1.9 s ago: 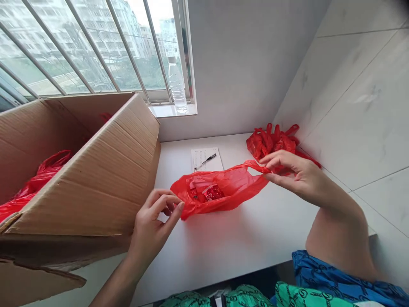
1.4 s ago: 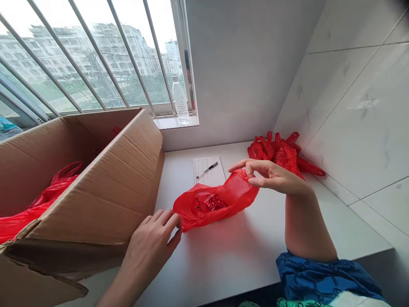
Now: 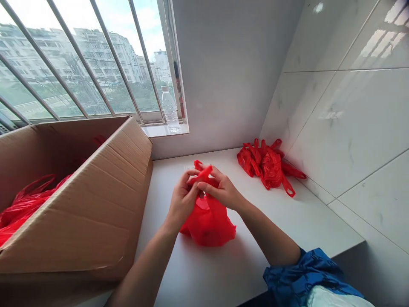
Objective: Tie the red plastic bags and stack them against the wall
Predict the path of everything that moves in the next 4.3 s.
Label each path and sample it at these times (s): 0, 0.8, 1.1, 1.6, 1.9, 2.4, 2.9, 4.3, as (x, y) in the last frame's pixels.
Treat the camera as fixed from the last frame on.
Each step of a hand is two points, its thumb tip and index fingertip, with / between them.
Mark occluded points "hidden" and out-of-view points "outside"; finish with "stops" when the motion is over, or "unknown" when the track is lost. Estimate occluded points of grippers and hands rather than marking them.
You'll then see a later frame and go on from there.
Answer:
left hand: (201, 177)/(200, 176) (199, 178)/(209, 179) (197, 183)/(199, 179) (178, 204)/(174, 194) (209, 219)/(206, 202) (205, 216)/(203, 199) (206, 217)/(204, 200) (206, 217)/(205, 203)
right hand: (203, 182)/(196, 168) (209, 186)/(204, 187) (213, 202)/(211, 206) (249, 215)/(242, 204) (216, 229)/(210, 194) unknown

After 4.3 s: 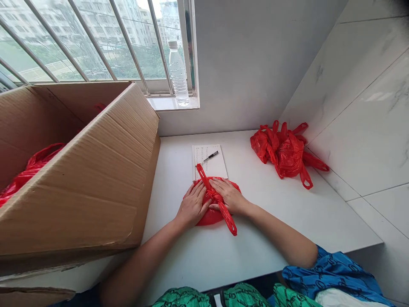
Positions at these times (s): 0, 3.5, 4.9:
red plastic bag with small items: (260, 143) (261, 139) (214, 201)
left hand: (211, 199)/(211, 185) (208, 243)/(213, 248) (200, 194)/(199, 182)
right hand: (209, 208)/(207, 183) (246, 151)/(247, 144) (217, 204)/(217, 191)

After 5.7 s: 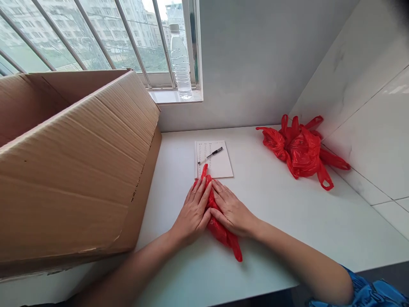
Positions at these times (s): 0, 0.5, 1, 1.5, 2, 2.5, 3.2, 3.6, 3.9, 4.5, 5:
red plastic bag with small items: (216, 217) (214, 214) (215, 216) (208, 214) (210, 208) (220, 206) (218, 203) (212, 203) (213, 203) (212, 210) (214, 209)
left hand: (211, 208)/(214, 184) (211, 212)/(211, 188) (207, 208)/(213, 186) (210, 206)/(209, 197) (199, 193)/(207, 190) (188, 187)/(208, 190) (205, 200)/(207, 201) (199, 194)/(203, 198) (197, 191)/(202, 199) (204, 194)/(206, 203) (200, 192)/(202, 186)
right hand: (210, 212)/(207, 186) (210, 214)/(206, 187) (212, 208)/(209, 190) (220, 207)/(217, 193) (228, 194)/(233, 196) (232, 197)/(227, 195) (234, 193)/(229, 190) (237, 189)/(233, 184) (244, 184)/(239, 178) (228, 200)/(230, 204) (233, 203)/(231, 202)

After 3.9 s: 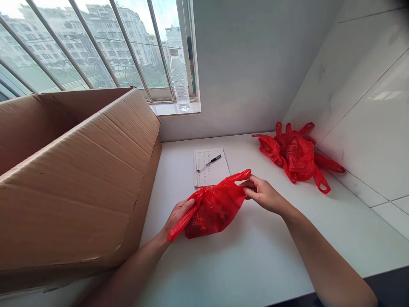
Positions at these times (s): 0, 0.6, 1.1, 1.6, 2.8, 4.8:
red plastic bag with small items: (213, 210) (212, 217) (214, 216) (216, 215) (220, 211) (225, 232)
left hand: (198, 199)/(203, 206) (204, 201)/(206, 210) (200, 199)/(202, 194) (219, 213)/(219, 201) (216, 212)/(214, 189) (236, 238)/(238, 242)
right hand: (243, 190)/(237, 184) (228, 207)/(230, 210) (233, 209)/(231, 208) (234, 202)/(236, 203) (240, 191)/(241, 195) (235, 181)/(230, 194)

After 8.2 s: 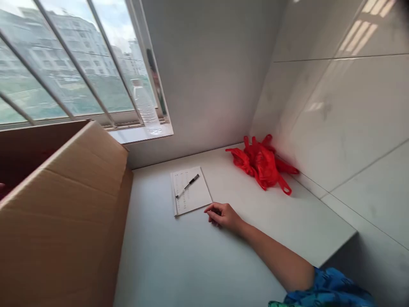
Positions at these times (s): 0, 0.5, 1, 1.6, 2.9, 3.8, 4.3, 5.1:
red plastic bag with small items: (243, 161) (243, 158) (224, 181) (201, 233) (197, 233) (217, 227) (208, 233) (211, 222)
right hand: (208, 213)/(205, 214) (238, 173)/(237, 169) (238, 173)/(240, 177) (209, 227)/(214, 220) (219, 208)/(223, 202) (234, 197)/(228, 190) (240, 204)/(227, 195) (241, 192)/(235, 190)

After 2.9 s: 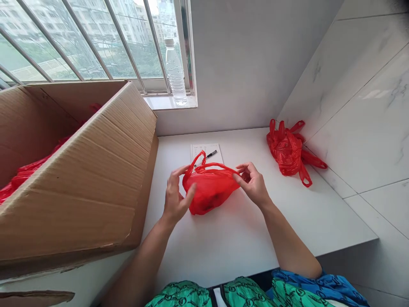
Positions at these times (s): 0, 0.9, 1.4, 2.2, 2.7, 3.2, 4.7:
red plastic bag with small items: (211, 189) (228, 191) (219, 194) (224, 185) (226, 189) (229, 189) (224, 194)
left hand: (195, 183)/(191, 169) (216, 202)/(210, 211) (205, 205)/(203, 194) (215, 180)/(214, 188) (214, 190)/(219, 189) (225, 187)/(227, 190) (210, 203)/(210, 197)
right hand: (233, 175)/(236, 172) (248, 169)/(243, 163) (254, 175)/(242, 165) (257, 165)/(250, 163) (258, 177)/(250, 167) (257, 177)/(249, 168) (254, 190)/(244, 176)

